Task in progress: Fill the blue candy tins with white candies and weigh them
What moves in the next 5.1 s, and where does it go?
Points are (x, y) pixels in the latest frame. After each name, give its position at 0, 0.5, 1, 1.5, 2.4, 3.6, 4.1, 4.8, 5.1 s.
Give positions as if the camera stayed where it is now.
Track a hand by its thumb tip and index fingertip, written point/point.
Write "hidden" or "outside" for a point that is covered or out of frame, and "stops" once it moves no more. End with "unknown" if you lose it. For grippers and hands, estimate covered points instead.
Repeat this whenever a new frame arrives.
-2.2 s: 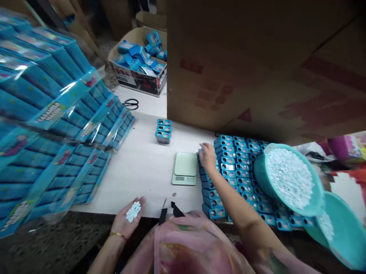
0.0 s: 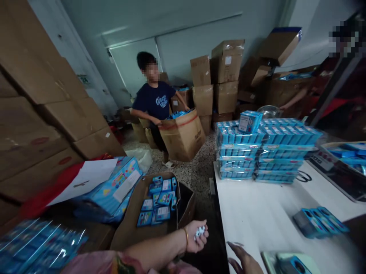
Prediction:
blue candy tin: (293, 266) (293, 266) (293, 266) (293, 266) (292, 247) (316, 264) (320, 266) stops
handful of white candies: (200, 232) (209, 221) (229, 232) (237, 234) (268, 228) (248, 225) (243, 248) (248, 248) (253, 252)
left hand: (205, 221)/(204, 228) (215, 215)/(216, 218) (238, 231)/(241, 235) (243, 231)/(246, 234) (274, 222)/(277, 224) (252, 221)/(255, 222) (253, 250)/(256, 252) (259, 251)/(263, 254) (263, 257)/(266, 258)
right hand: (233, 257)/(226, 244) (326, 267)/(331, 258) (235, 240)/(236, 228) outside (293, 243)/(285, 224) outside/(335, 272) (253, 259)/(252, 248) (257, 259)/(254, 254) (262, 270)/(261, 254)

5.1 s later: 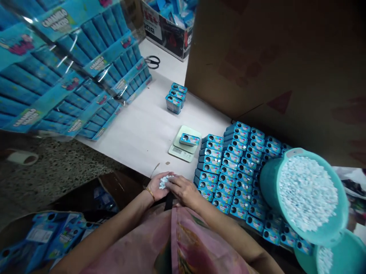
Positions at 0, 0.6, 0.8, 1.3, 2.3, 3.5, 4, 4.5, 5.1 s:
handful of white candies: (164, 182) (319, 182) hidden hidden hidden hidden hidden hidden hidden
a few white candies: hidden hidden hidden hidden (157, 154) (143, 171) (142, 171) (151, 170) (154, 170)
left hand: (170, 174)/(172, 174) (331, 161)/(334, 171) (272, 159)/(276, 164) (148, 156)/(154, 154) (152, 149)/(157, 146) (140, 166)/(144, 162) (139, 167)/(142, 163) (150, 165)/(154, 162) (155, 165)/(158, 162)
right hand: (172, 192)/(166, 184) (233, 208)/(226, 201) (234, 198)/(231, 189) (187, 146)/(187, 137) (185, 147)/(185, 138) (198, 147)/(203, 136) (194, 151)/(201, 137) (237, 179)/(244, 173) (207, 166)/(213, 156)

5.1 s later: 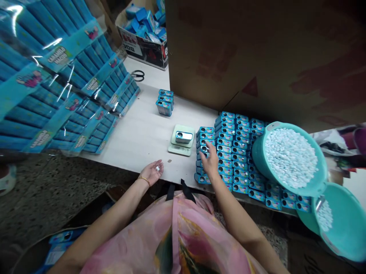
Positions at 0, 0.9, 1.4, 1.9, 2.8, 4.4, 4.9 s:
blue candy tin: (184, 137) (169, 145) (181, 135) (182, 134) (182, 134) (154, 112) (159, 113)
a few white candies: (158, 168) (160, 150) (153, 157) (159, 164) (170, 177) hidden hidden
left hand: (158, 163)/(160, 160) (157, 144)/(161, 142) (154, 154)/(153, 148) (170, 174)/(171, 165) (172, 177)/(173, 172) (139, 117)/(139, 111) unknown
right hand: (202, 152)/(206, 142) (177, 148)/(171, 140) (184, 137)/(186, 130) (169, 176)/(165, 173) (178, 167)/(174, 163) (157, 113)/(155, 108) unknown

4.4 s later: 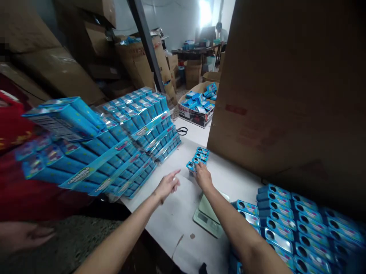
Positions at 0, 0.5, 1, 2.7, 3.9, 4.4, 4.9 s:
teal basin with a few candies: hidden hidden hidden hidden (239, 226) (273, 214) (280, 212)

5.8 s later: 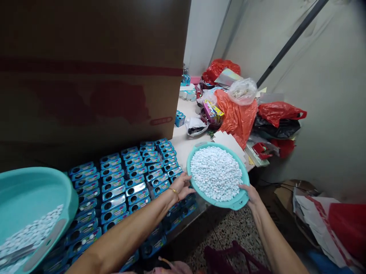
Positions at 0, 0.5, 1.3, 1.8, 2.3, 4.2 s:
teal sieve full of white candies: (217, 174) (216, 180) (216, 191) stops
teal basin with a few candies: (31, 217) (31, 217) (56, 218) (108, 197) stops
narrow metal scoop: (17, 256) (17, 256) (17, 256) (48, 238) hidden (155, 271)
left hand: (193, 177)/(194, 169) (192, 188)/(190, 177) outside outside outside outside

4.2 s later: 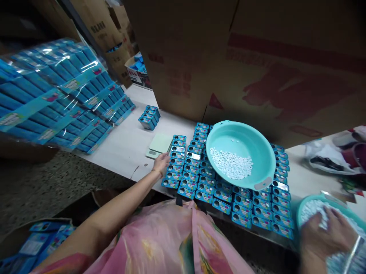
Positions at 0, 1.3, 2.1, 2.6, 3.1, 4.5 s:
blue candy tin: hidden (147, 150) (155, 141) stops
narrow metal scoop: (352, 255) (283, 227) (283, 227) (283, 227) (283, 227) hidden
black scissors: hidden hidden (84, 159) (84, 159) (107, 143) (139, 97)
left hand: (174, 156)/(172, 153) (129, 159)/(132, 158) (130, 154)/(133, 155) (128, 152)/(131, 153) (118, 152)/(114, 149) (130, 133)/(132, 133)
right hand: (299, 205)/(308, 194) (146, 153)/(144, 150) (164, 148)/(164, 145) (161, 146)/(164, 136) stops

